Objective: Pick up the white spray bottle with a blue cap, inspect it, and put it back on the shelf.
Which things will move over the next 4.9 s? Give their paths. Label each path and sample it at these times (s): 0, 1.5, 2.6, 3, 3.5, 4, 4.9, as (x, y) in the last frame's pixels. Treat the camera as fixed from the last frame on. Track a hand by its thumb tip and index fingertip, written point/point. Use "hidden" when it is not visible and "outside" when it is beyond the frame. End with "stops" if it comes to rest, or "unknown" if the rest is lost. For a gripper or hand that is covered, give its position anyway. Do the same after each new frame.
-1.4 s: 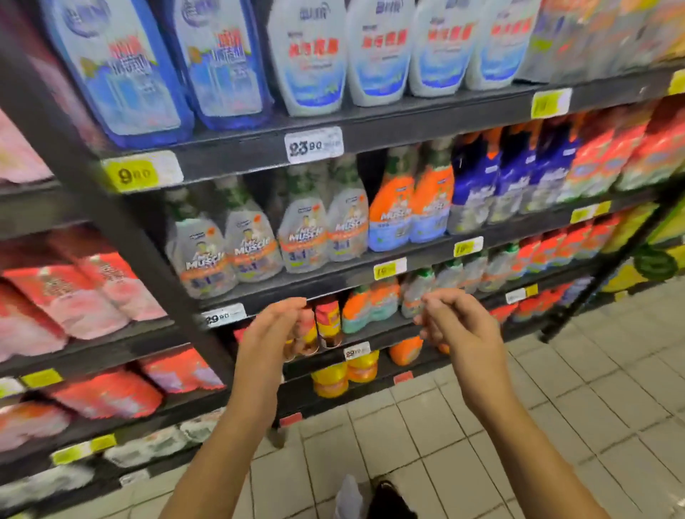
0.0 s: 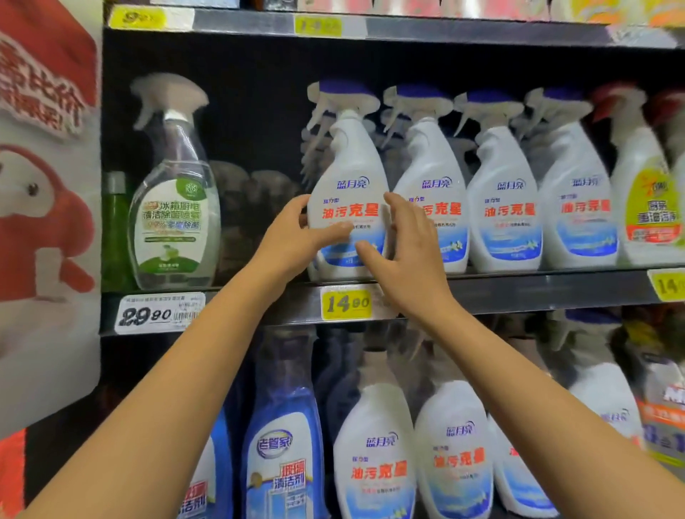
white spray bottle with blue cap: (348, 195) outside outside outside outside outside outside
left hand: (349, 226)/(325, 202) outside/(351, 516) outside outside outside unknown
right hand: (360, 242)/(384, 193) outside/(424, 495) outside outside unknown

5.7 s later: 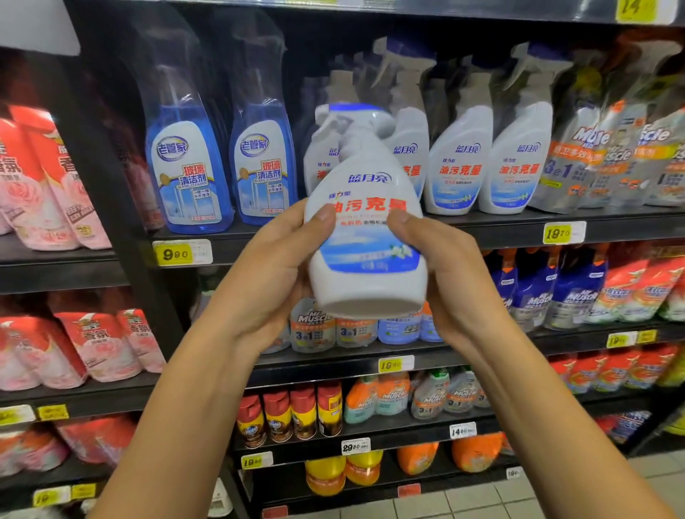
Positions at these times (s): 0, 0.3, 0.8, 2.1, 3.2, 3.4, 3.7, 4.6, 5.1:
white spray bottle with blue cap: (364, 209) (360, 198) (312, 196) (365, 244) (370, 250) (366, 242) (323, 198) outside outside
left hand: (332, 215)/(351, 202) (351, 235)/(350, 202) (355, 238)/(341, 200) (342, 260)/(343, 212) (359, 252)/(345, 223) (359, 232)/(363, 228) (357, 249)/(352, 214) outside outside
right hand: (386, 226)/(372, 221) (368, 255)/(387, 215) (357, 308)/(356, 226) (365, 331)/(380, 259) (386, 245)/(373, 246) (399, 226)/(363, 221) (348, 244)/(349, 203) outside outside

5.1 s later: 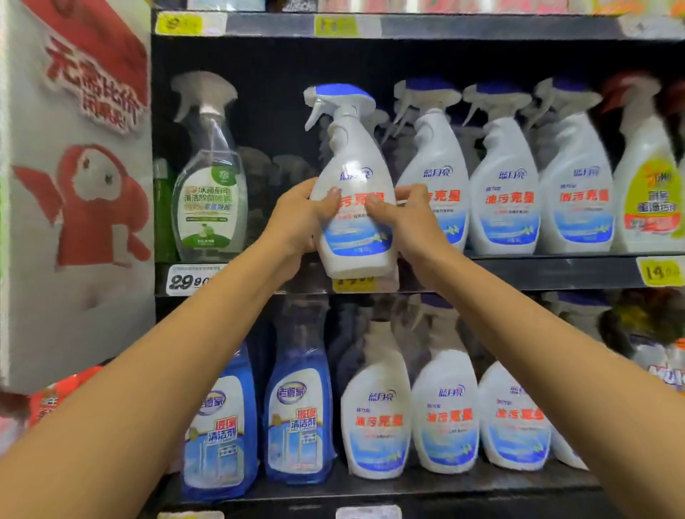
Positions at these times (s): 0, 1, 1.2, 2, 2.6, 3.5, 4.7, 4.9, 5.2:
white spray bottle with blue cap: (355, 187) (357, 175) (358, 176) (358, 177) (364, 175) hidden hidden hidden hidden
white spray bottle with blue cap: (433, 173) (433, 173) (433, 173) (433, 174) (490, 177) outside outside outside outside
left hand: (339, 190)/(342, 185) (340, 186)/(338, 175) (343, 187)/(339, 175) (370, 208)/(331, 174) (440, 241)/(420, 207) outside outside outside outside
right hand: (366, 197)/(389, 196) (409, 184)/(415, 171) (434, 199)/(480, 170) (415, 206)/(441, 199) (458, 225)/(493, 200) (520, 497)/(519, 414) outside outside outside

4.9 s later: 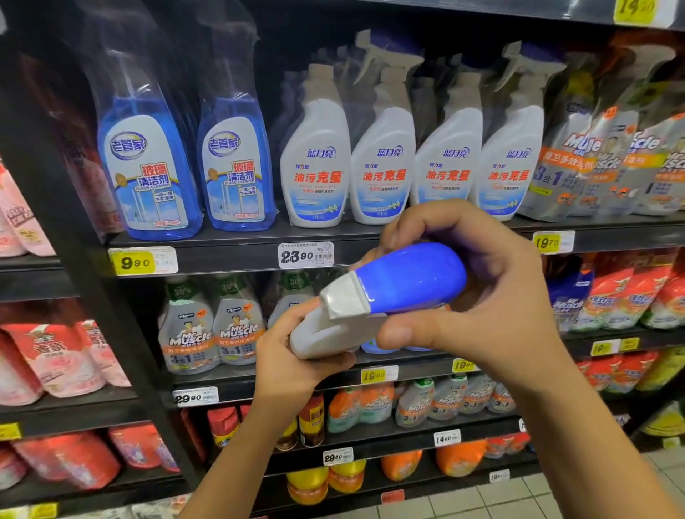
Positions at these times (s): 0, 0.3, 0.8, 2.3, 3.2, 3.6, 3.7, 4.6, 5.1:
white spray bottle with blue cap: (348, 319) (352, 315) (383, 314) (369, 255) (361, 272) (363, 281) (364, 282) (323, 291) (321, 286)
left hand: (351, 361)/(335, 316) (358, 380)/(346, 316) (385, 408)/(370, 338) (368, 327)/(314, 258) (329, 344)/(352, 287) (375, 372)/(350, 286) (379, 370)/(350, 285) (343, 370)/(313, 289) (338, 376)/(322, 302)
right hand: (375, 337)/(394, 252) (422, 270)/(379, 213) (435, 160)/(414, 165) (375, 263)/(383, 200) (360, 216)/(367, 202) (343, 242)/(350, 223) (355, 223)/(347, 225) (342, 282)/(312, 251) (332, 213)/(312, 235)

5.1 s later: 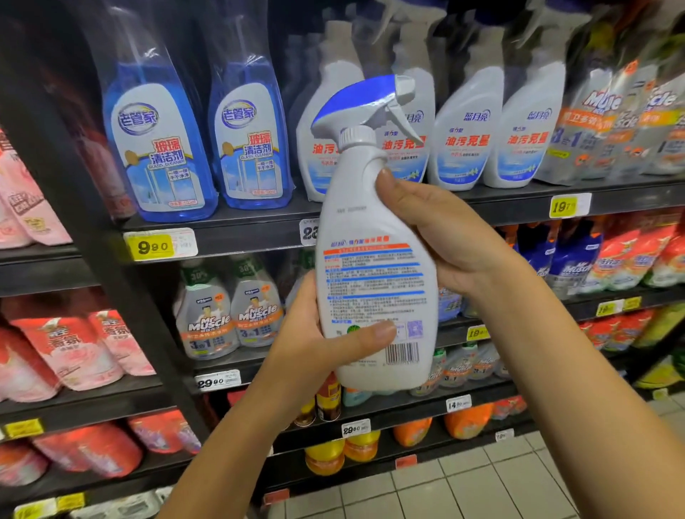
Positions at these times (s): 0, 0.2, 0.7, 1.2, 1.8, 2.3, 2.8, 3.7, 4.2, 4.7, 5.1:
white spray bottle with blue cap: (375, 255) (370, 252) (408, 217) (470, 72) outside outside outside outside stops
left hand: (396, 344)/(366, 273) (373, 312)/(335, 253) (447, 314)/(390, 223) (472, 137)/(448, 100) outside outside outside outside outside outside (555, 30)/outside
right hand: (375, 179)/(354, 204) (379, 185)/(349, 205) (413, 185)/(411, 148) (506, 58)/(494, 6) outside outside outside outside outside outside outside

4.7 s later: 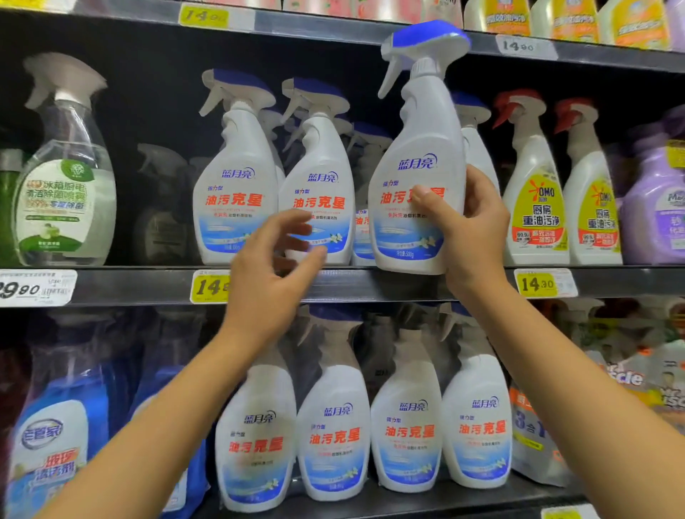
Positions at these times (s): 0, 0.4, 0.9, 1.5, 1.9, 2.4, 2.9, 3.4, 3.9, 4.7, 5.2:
white spray bottle with blue cap: (417, 166) (406, 304) (414, 509) outside outside outside outside outside outside outside outside
left hand: (331, 252)/(317, 220) (399, 402)/(362, 314) outside/(374, 489) outside outside outside outside outside outside outside outside/(374, 515)
right hand: (420, 189)/(437, 174) (417, 341)/(419, 306) outside/(418, 471) outside outside outside outside outside outside outside (441, 515)/(416, 486)

